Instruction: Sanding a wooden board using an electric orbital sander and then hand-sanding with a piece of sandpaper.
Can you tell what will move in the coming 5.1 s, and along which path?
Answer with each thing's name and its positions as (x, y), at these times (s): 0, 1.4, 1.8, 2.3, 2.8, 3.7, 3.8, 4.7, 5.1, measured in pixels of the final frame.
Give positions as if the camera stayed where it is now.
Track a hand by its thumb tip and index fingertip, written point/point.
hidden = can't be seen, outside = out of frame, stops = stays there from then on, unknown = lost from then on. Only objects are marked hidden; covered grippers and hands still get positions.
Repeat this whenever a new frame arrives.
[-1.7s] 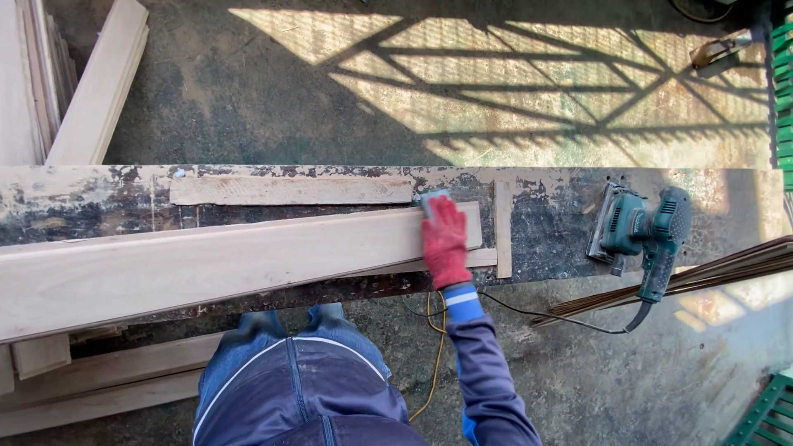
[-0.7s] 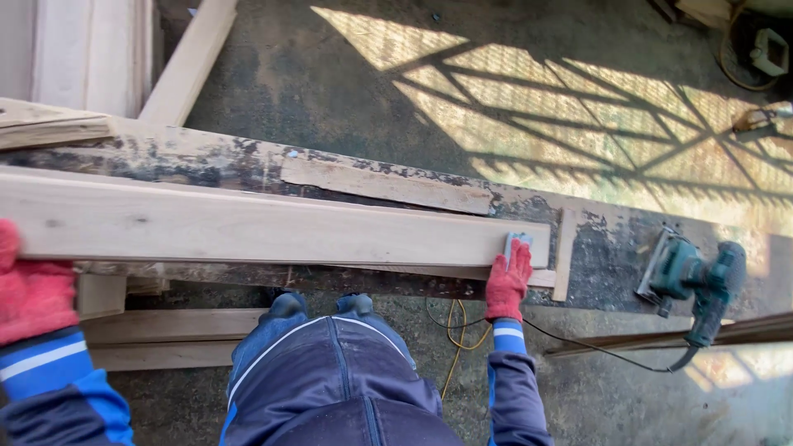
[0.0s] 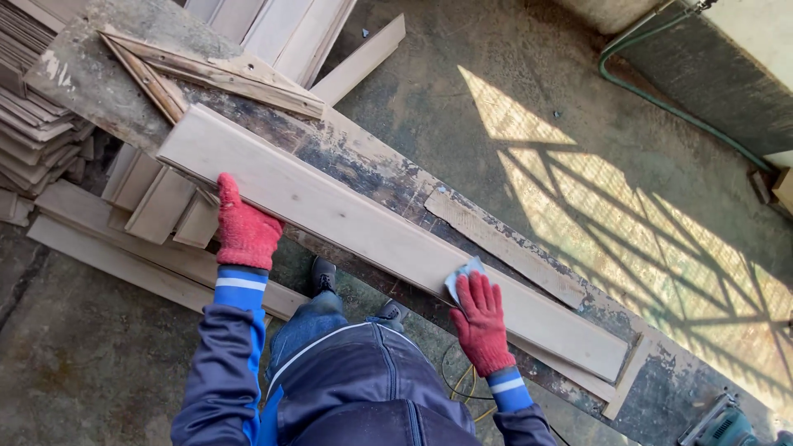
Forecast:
light blue sandpaper piece: (466, 280) (318, 186) (329, 199) (355, 229) (289, 185) (344, 223) (338, 224) (249, 161) (354, 218)
long pale wooden board: (384, 242) (406, 250) stops
left hand: (220, 166)/(250, 171) (234, 124)/(208, 106) (235, 129)/(199, 105) (223, 134)/(182, 120) (215, 141)/(178, 130) (211, 147)/(177, 136) (213, 147)/(179, 135) (211, 145)/(174, 133) (211, 141)/(176, 127)
right hand: (441, 309)/(453, 276) (314, 223)/(310, 184) (324, 230)/(323, 197) (347, 259)/(345, 229) (286, 219)/(283, 191) (335, 256)/(333, 228) (331, 254)/(330, 228) (247, 198)/(245, 172) (344, 247)/(344, 221)

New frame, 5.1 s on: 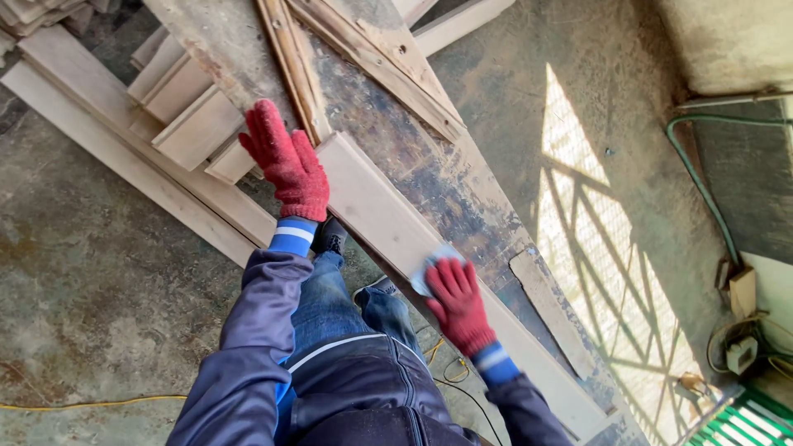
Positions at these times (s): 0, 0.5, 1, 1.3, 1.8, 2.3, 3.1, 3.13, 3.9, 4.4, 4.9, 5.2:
light blue sandpaper piece: (437, 270) (403, 231) (523, 344) (469, 281) (532, 334) (535, 347) (570, 361) (561, 348) (513, 324) (541, 359) (561, 378) (517, 318)
left hand: (301, 129)/(267, 105) (292, 120)/(259, 93) (424, 187)/(441, 161) (469, 230)/(471, 194) (467, 224)/(468, 189) (465, 224)/(467, 189) (469, 221)/(470, 187) (468, 220)/(471, 188) (463, 212)/(463, 181) (471, 213)/(473, 183) stops
right hand: (422, 302)/(423, 267) (388, 268)/(398, 232) (499, 360)/(516, 338) (448, 309)/(463, 281) (502, 345)/(517, 326) (508, 359)/(521, 337) (543, 361)/(563, 351) (531, 352)/(554, 341) (496, 347)/(515, 325) (521, 371)/(543, 355) (539, 385)/(556, 371) (496, 338)/(516, 318)

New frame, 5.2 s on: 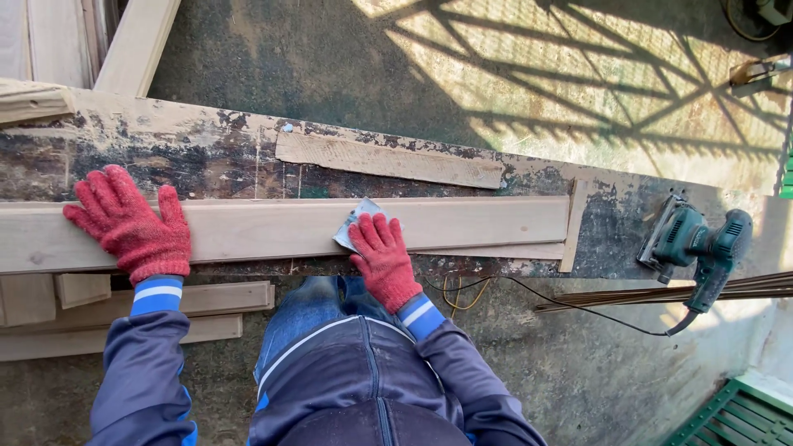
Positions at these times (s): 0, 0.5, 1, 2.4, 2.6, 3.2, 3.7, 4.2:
light blue sandpaper piece: (361, 224) (370, 218) (514, 229) (553, 194) (495, 220) (496, 224) (500, 219) (566, 215)
left hand: (167, 186)/(111, 166) (156, 194)/(95, 175) (197, 183)/(149, 165) (324, 196)/(281, 176) (325, 196)/(283, 177) (337, 190)/(293, 168) (332, 196)/(287, 174) (323, 193)/(290, 174)
right hand: (358, 258)/(357, 226) (366, 246)/(367, 216) (504, 250)/(507, 228) (533, 220)/(540, 194) (488, 247)/(493, 216) (495, 253)/(496, 223) (497, 244)/(505, 216) (550, 233)/(563, 208)

